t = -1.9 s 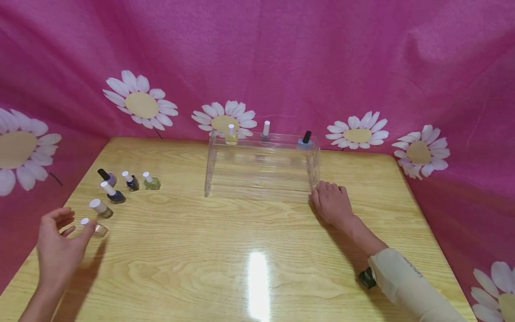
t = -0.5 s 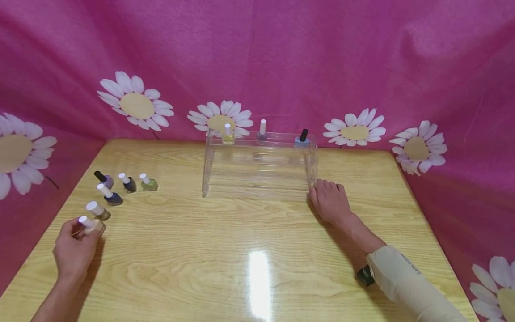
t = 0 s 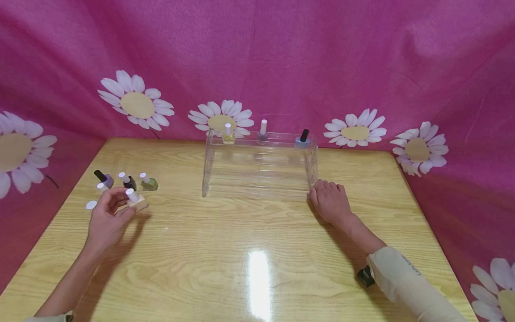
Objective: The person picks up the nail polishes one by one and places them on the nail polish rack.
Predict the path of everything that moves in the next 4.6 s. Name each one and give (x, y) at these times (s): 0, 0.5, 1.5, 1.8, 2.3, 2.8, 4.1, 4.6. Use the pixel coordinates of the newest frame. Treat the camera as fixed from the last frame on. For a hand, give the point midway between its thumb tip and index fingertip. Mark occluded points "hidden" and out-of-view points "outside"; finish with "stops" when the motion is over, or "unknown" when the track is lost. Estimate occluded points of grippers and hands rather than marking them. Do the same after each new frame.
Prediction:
peach nail polish with white cap: (137, 200) (176, 175) (224, 144) (226, 144) (229, 150) stops
left hand: (143, 196) (180, 172) (227, 144) (229, 143) (233, 149) (230, 148) (109, 185) (101, 202)

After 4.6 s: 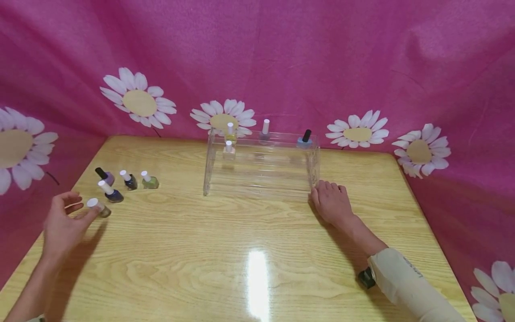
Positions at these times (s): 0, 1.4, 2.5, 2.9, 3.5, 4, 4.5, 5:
taupe nail polish with wide white cap: (100, 207) (102, 201) (178, 165) (220, 158) (259, 149) (264, 145) (265, 148) (264, 149)
left hand: (102, 200) (111, 198) (184, 164) (226, 158) (263, 149) (268, 145) stops

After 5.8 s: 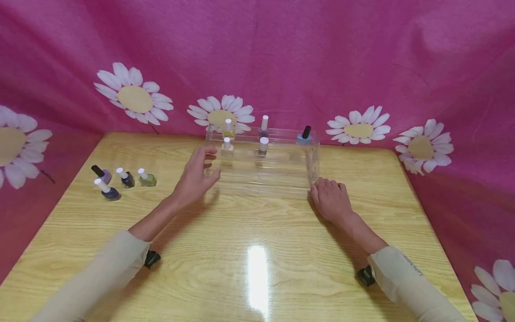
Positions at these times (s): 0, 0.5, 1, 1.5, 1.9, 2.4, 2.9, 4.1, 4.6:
navy nail polish with white cap: (108, 190) (108, 190) (108, 190) (105, 189) (103, 189) (101, 189) (100, 188) (188, 160) (231, 155)
left hand: (223, 160) (155, 175) (109, 183) (116, 185) (115, 186) (114, 187) (113, 184) (194, 158) (236, 153)

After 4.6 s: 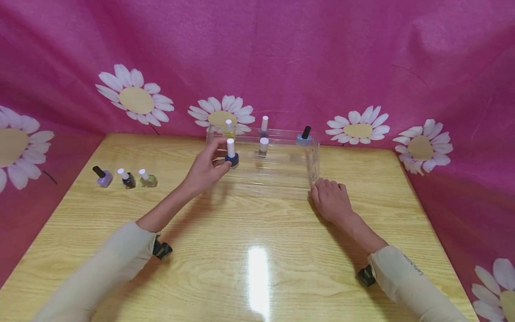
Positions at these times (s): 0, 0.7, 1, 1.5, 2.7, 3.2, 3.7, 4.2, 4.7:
navy nail polish with white cap: (232, 155) (288, 151) (299, 145) (303, 144) (305, 151) stops
left hand: (236, 153) (290, 149) (301, 143) (305, 143) (304, 150) (283, 149) (223, 151) (145, 162) (104, 164)

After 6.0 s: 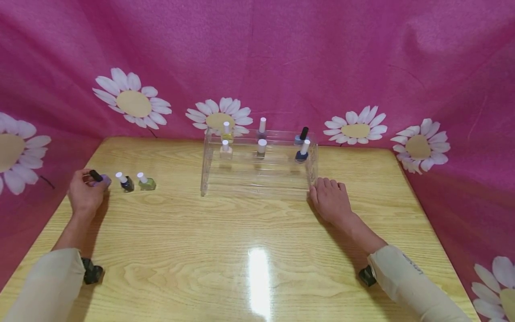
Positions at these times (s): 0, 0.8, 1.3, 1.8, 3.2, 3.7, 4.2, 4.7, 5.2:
lavender nail polish with black cap: (101, 180) (138, 151) (195, 161) (218, 164) (224, 169) stops
black nail polish with white cap: (126, 182) (126, 182) (126, 182) (126, 182) (126, 182) (126, 182) (125, 181) (125, 180) (123, 157)
left hand: (111, 174) (145, 151) (199, 160) (222, 162) (183, 162) (124, 169) (132, 178) (132, 176) (134, 155)

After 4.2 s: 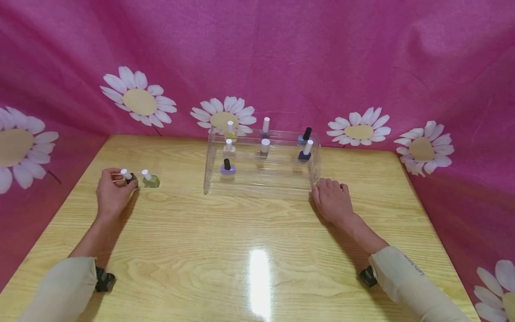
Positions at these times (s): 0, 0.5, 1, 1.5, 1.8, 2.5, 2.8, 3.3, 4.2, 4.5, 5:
black nail polish with white cap: (130, 178) (130, 176) (128, 153) (186, 151) (217, 155) (251, 163) (258, 165) (262, 169) stops
left hand: (137, 175) (137, 174) (139, 152) (191, 150) (220, 154) (254, 161) (261, 163) (266, 167) (202, 158) (173, 163) (162, 174)

